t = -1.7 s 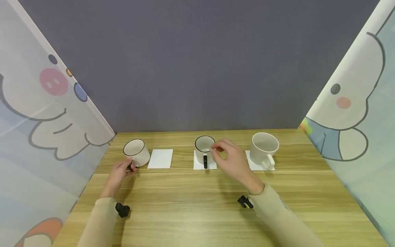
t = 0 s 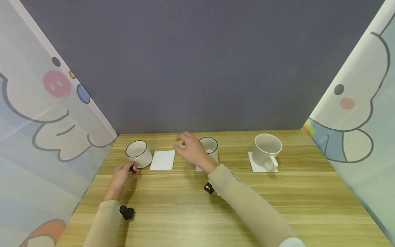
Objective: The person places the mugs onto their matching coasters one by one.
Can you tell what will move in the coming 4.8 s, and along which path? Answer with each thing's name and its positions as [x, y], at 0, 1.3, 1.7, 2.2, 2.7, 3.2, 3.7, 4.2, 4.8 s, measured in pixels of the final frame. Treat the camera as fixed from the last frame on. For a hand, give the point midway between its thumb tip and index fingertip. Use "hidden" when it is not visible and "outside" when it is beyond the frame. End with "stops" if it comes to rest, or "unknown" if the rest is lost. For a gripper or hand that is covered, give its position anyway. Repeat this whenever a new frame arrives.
white mug with black rim and handle: [139, 154] [139, 155] [139, 155] [139, 155] [139, 155] [138, 155] [138, 152] [143, 149] [151, 150]
left hand: [130, 167] [130, 167] [130, 167] [130, 167] [130, 167] [129, 167] [129, 164] [134, 162] [144, 162]
right hand: [172, 145] [169, 163] stops

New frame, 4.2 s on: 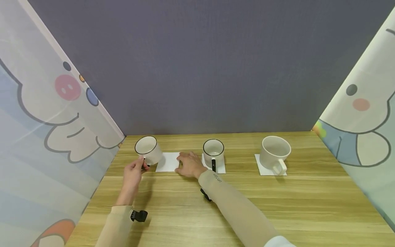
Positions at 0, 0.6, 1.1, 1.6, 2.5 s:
white mug with black rim and handle: [149, 150] [157, 151] [162, 153] [165, 154] [166, 154]
left hand: [141, 163] [150, 164] [155, 166] [159, 166] [161, 166]

